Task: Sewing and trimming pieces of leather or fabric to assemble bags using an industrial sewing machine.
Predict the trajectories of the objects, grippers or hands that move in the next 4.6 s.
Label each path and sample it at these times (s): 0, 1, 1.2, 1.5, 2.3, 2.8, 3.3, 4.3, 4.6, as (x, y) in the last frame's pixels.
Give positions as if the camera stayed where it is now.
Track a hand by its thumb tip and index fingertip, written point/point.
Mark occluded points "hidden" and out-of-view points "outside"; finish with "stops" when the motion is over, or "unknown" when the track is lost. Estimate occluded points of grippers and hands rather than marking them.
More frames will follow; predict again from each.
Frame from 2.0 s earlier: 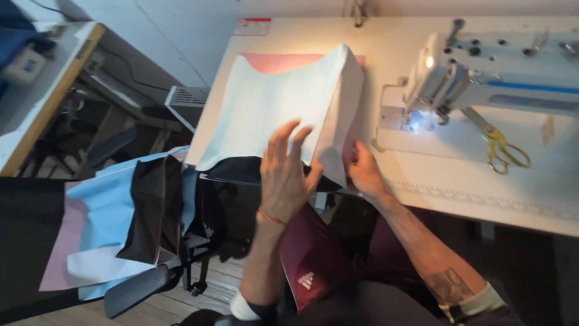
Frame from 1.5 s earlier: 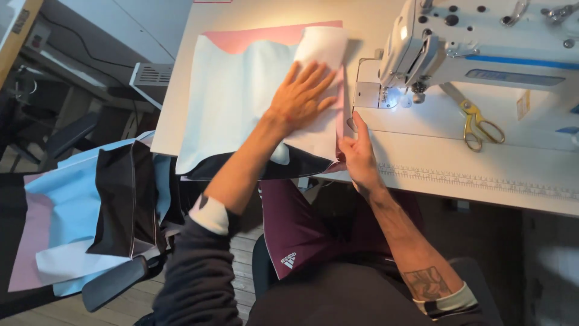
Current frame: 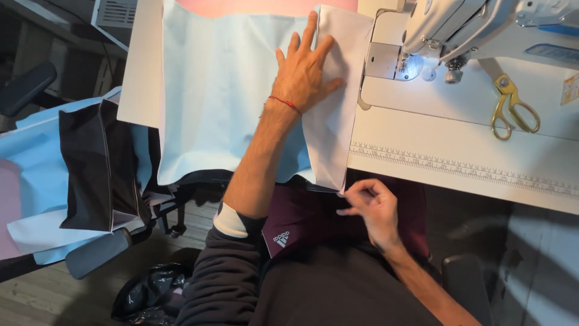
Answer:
light blue, white and pink bag: (258, 95) (245, 92) (244, 94) (241, 92) (241, 98) (246, 101) (271, 127) (277, 129) (280, 131)
left hand: (339, 85)/(330, 42) (339, 82)/(328, 39) (339, 77)/(328, 44) (337, 73)/(332, 40) (339, 82)/(339, 44) (340, 91)/(340, 52) (359, 131)/(366, 90) (370, 135)/(370, 93) (371, 136)/(371, 93)
right hand: (351, 192)/(351, 188) (326, 184)/(327, 186) (331, 189)/(330, 194) (345, 186)/(335, 188) (336, 190)/(332, 194) (331, 189)/(328, 198) (334, 236)/(334, 238) (401, 117)/(401, 92) (401, 109)/(404, 79)

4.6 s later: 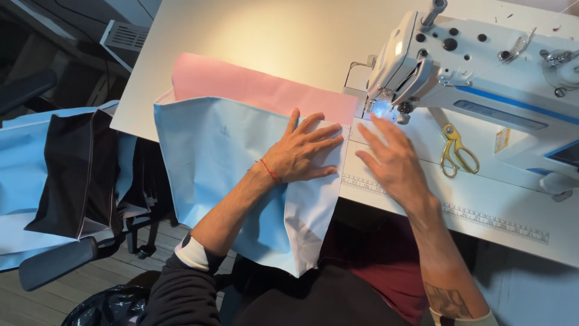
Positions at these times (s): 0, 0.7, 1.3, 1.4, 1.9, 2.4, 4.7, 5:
light blue, white and pink bag: (255, 161) (254, 162) (255, 167) (257, 170) (264, 156) (260, 157) (281, 148) (277, 153)
left hand: (335, 174)/(338, 138) (330, 176)/(334, 141) (332, 175)/(339, 139) (333, 172)/(340, 137) (337, 165)/(347, 130) (337, 164)/(346, 129) (344, 152)/(355, 121) (344, 161)/(356, 126)
right hand: (361, 154)/(364, 129) (401, 106)/(406, 96) (316, 235)/(311, 238) (319, 236)/(312, 235) (332, 241)/(328, 252) (320, 257)/(316, 262) unknown

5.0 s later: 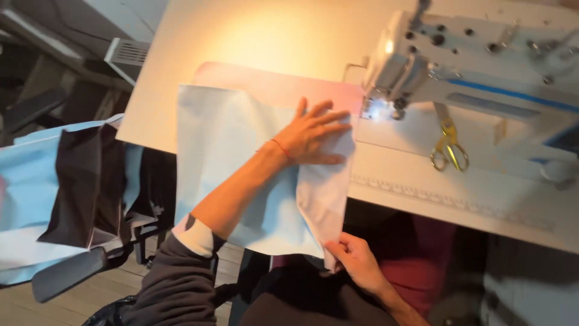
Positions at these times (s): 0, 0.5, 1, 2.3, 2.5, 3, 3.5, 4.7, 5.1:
light blue, white and pink bag: (267, 161) (263, 159) (259, 152) (254, 149) stops
right hand: (328, 242)/(324, 247) (321, 243)/(315, 247) (322, 237)/(315, 241) (322, 237)/(318, 242) (322, 237)/(318, 244) (322, 236)/(318, 243) (337, 238)/(331, 234) (485, 182)/(498, 174) (447, 190)/(464, 181)

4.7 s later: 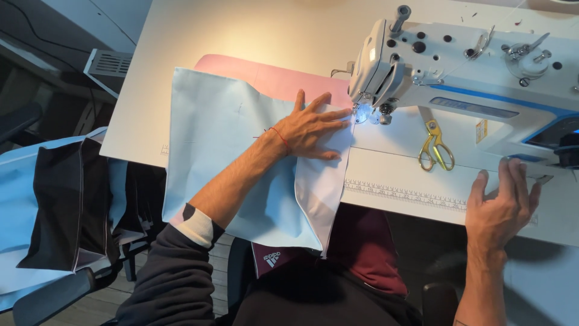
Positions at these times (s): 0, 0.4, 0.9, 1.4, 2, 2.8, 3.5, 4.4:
light blue, white and pink bag: (261, 149) (262, 149) (264, 146) (265, 139) (265, 141) (269, 133) (271, 125) (267, 121)
left hand: (335, 157)/(345, 122) (336, 157)/(345, 121) (338, 153)/(349, 116) (342, 154)/(347, 115) (339, 163)/(349, 119) (343, 150)/(352, 106) (342, 154)/(348, 114) (342, 151)/(348, 107)
right hand: (487, 182)/(500, 174) (451, 188)/(467, 179) (329, 227)/(328, 234) (330, 232)/(326, 235) (331, 235)/(323, 237) (336, 223)/(333, 225) (338, 214)/(331, 218) (337, 209)/(326, 210)

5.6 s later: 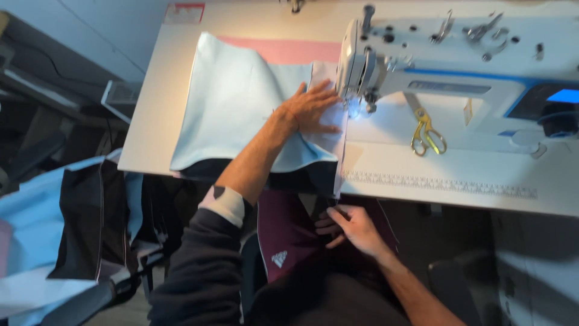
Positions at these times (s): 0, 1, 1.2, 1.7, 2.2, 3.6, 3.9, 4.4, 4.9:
left hand: (338, 135)/(338, 102) (328, 192)/(337, 184) (330, 192)/(334, 189) (327, 191)/(332, 189) (329, 198)/(338, 180) (348, 133)/(343, 107) (348, 129)/(344, 102) (347, 131)/(343, 104) (348, 118)/(347, 87)
right hand: (332, 211)/(325, 214) (345, 193)/(346, 188) (344, 195)/(345, 188) (339, 189)/(341, 187) (340, 196)/(336, 188) (338, 196)/(342, 184) (338, 197)/(342, 180) (334, 201)/(344, 172) (330, 196)/(346, 165)

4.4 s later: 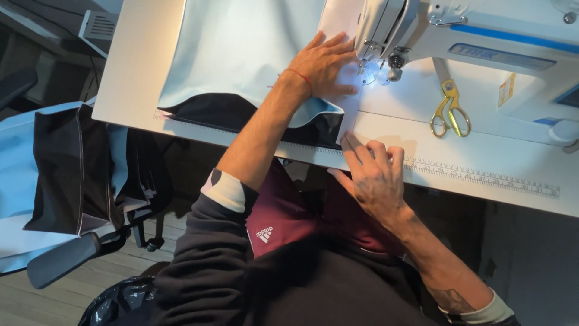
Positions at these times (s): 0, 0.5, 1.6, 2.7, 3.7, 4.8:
light blue, white and pink bag: (261, 63) (263, 57) (273, 35) (279, 26) (281, 3) outside
left hand: (354, 94)/(353, 61) (357, 78)/(361, 39) (314, 137)/(330, 83) (323, 122)/(341, 80) (331, 90)/(344, 49) (335, 68)/(348, 32)
right hand: (332, 174)/(347, 142) (329, 168)/(350, 135) (350, 144)/(349, 128) (350, 143)/(353, 116) (352, 113)/(362, 86) (380, 107)/(389, 80)

